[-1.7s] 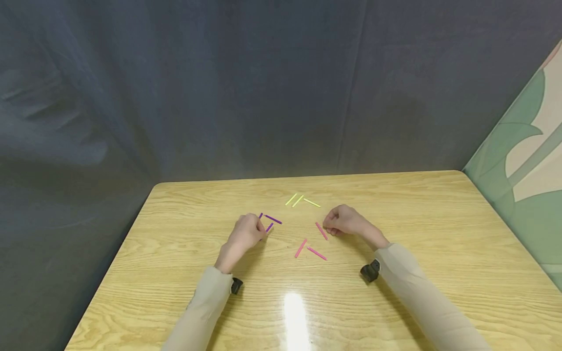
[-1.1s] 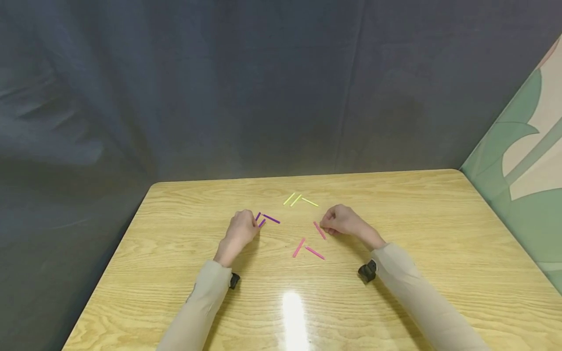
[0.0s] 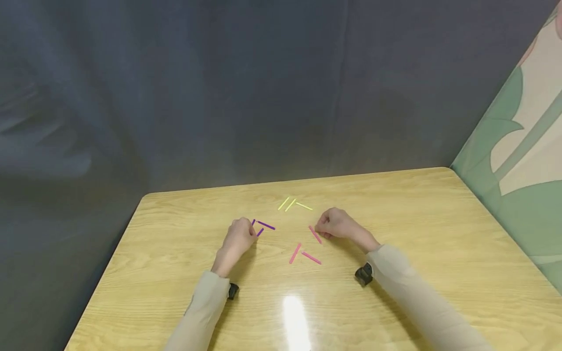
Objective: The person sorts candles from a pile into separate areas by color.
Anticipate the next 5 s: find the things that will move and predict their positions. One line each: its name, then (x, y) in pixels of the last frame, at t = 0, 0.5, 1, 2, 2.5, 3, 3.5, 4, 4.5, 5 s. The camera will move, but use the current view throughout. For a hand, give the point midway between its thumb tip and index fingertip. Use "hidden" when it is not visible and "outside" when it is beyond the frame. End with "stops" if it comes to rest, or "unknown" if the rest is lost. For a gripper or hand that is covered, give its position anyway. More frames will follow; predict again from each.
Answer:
pink candle: (315, 234) (315, 234) (315, 234) (315, 233) (313, 232) (315, 229) (316, 229) (317, 227) (328, 221) (330, 222)
left hand: (261, 239) (262, 238) (262, 239) (267, 234) (280, 237) (290, 245) (296, 252) (300, 257) stops
right hand: (325, 231) (324, 231) (324, 231) (323, 235) (325, 237) (325, 233) (325, 232) (326, 229) (337, 224) (339, 224)

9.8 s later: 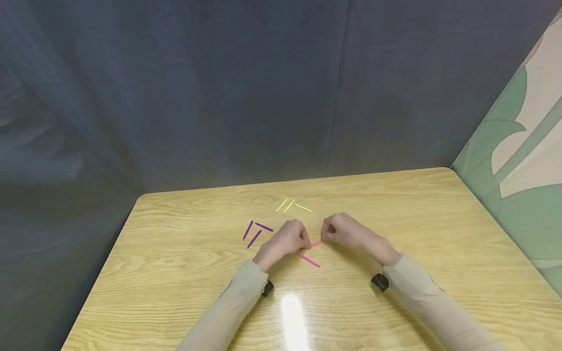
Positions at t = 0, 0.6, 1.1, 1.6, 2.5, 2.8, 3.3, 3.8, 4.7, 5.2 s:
pink candle: (313, 245) (313, 249) (308, 251) (309, 251) (323, 229) (326, 226) (329, 223) stops
left hand: (315, 247) (315, 251) (309, 251) (306, 253) (308, 256) (309, 257) (313, 257) stops
right hand: (329, 238) (324, 246) (321, 247) (323, 246) (336, 229) (338, 225) (341, 222) (344, 223) stops

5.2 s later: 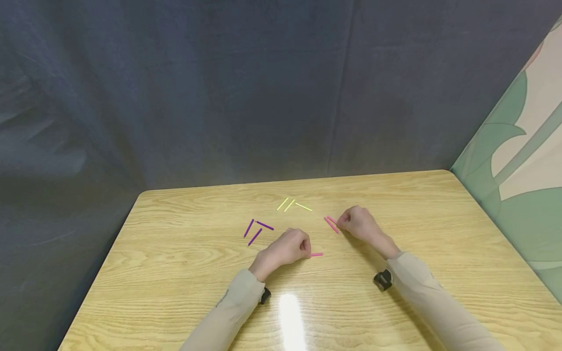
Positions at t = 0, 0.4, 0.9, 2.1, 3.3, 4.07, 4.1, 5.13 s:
pink candle: (314, 254) (313, 255) (313, 255) (314, 253) (315, 253) (313, 254) (313, 254) (323, 233)
right hand: (346, 225) (346, 226) (345, 226) (347, 224) (327, 248) (326, 252) (326, 251) (337, 232)

